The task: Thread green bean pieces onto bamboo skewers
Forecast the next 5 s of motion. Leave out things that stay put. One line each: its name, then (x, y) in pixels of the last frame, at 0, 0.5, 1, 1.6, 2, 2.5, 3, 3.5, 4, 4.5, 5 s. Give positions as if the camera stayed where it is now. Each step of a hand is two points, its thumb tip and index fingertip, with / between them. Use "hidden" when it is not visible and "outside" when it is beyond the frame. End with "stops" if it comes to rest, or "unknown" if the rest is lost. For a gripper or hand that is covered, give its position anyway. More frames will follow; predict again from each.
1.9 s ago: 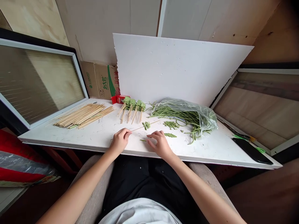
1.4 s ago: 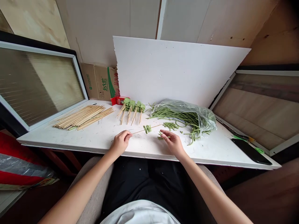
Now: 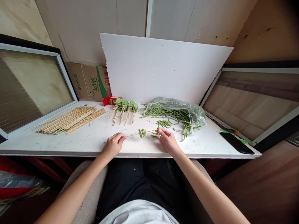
green bean piece: (158, 129) (158, 129) (157, 130) (156, 131) (155, 131) (154, 131) (154, 132) (152, 132) (146, 126) (147, 128) (148, 129)
green bean piece: hidden hidden hidden hidden hidden hidden hidden hidden hidden (166, 133) (164, 127)
right hand: (159, 130)/(157, 130) (160, 130)/(157, 131) (159, 130)/(158, 132) (157, 132)/(156, 132) (156, 132)/(156, 133) (156, 133)/(155, 134) (155, 133)/(155, 135) (153, 133)/(153, 133) (168, 129)/(163, 125) (167, 134)/(166, 135) (163, 128)/(164, 129)

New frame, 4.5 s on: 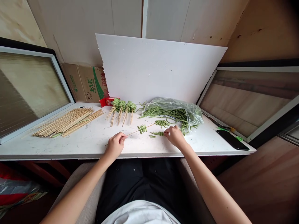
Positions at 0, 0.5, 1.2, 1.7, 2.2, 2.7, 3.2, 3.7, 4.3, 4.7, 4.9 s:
bamboo skewer with green bean pieces: (141, 129) (142, 131) (143, 133) (143, 133) (143, 134) (143, 133) (143, 134) (143, 134) (144, 136) (144, 135) (144, 133)
green bean piece: (164, 133) (162, 127) (159, 129) (159, 129) (159, 129) (159, 129) (159, 129) (157, 130) (152, 133) (150, 133) (150, 132)
right hand: (165, 133)/(164, 134) (161, 127)/(162, 128) (160, 130)/(159, 129) (160, 130)/(160, 130) (160, 131)/(160, 131) (161, 129)/(159, 131) (159, 130)/(159, 133) (157, 131)/(157, 133) (152, 134)/(152, 135) (151, 134)/(150, 135) (159, 127)/(158, 129)

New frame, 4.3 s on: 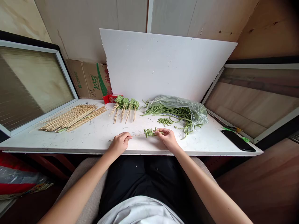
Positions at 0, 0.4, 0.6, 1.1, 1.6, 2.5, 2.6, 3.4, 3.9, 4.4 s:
green bean piece: hidden hidden hidden (165, 132) (166, 126) (163, 128) (163, 128) (162, 128) stops
right hand: (155, 132)/(155, 133) (154, 132)/(153, 133) (163, 125)/(161, 127) (166, 131)/(165, 133) (167, 126)/(167, 129) (165, 128)/(162, 128) (165, 128)/(162, 129) (164, 128)/(163, 132) (164, 127)/(163, 131) (163, 128)/(161, 130)

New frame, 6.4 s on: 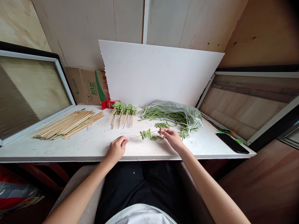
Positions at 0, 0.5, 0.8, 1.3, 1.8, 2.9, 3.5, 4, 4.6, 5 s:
green bean piece: (160, 131) (160, 132) (159, 131) (159, 132) (159, 131) (158, 133) (158, 131) (157, 131) (152, 134) (151, 133)
right hand: (162, 131)/(160, 132) (161, 132)/(159, 132) (161, 132)/(159, 133) (160, 132)/(159, 134) (160, 132)/(159, 135) (159, 134)/(158, 134) (160, 132)/(158, 133) (158, 133)/(156, 134) (153, 135)/(153, 137) (159, 130)/(155, 132)

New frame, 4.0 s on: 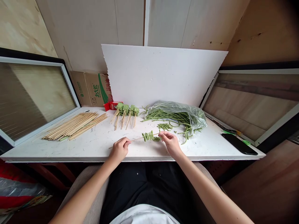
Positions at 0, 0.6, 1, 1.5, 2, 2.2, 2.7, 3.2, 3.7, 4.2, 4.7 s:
green bean piece: (159, 132) (155, 135) (154, 133) (153, 132) hidden hidden hidden hidden hidden hidden hidden
green bean piece: hidden hidden hidden (162, 138) (165, 133) (162, 132) stops
right hand: (160, 133)/(159, 135) (156, 136)/(156, 138) (161, 130)/(158, 133) (164, 139)/(163, 139) (166, 134)/(165, 134) (163, 132)/(162, 133) stops

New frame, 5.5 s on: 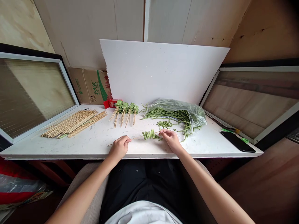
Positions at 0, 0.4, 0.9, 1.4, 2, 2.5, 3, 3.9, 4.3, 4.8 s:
green bean piece: hidden hidden hidden (160, 138) (164, 131) (162, 131) stops
right hand: (161, 131)/(160, 134) (160, 132)/(159, 134) (157, 134)/(156, 135) (161, 138)/(161, 137) (165, 130)/(163, 133) stops

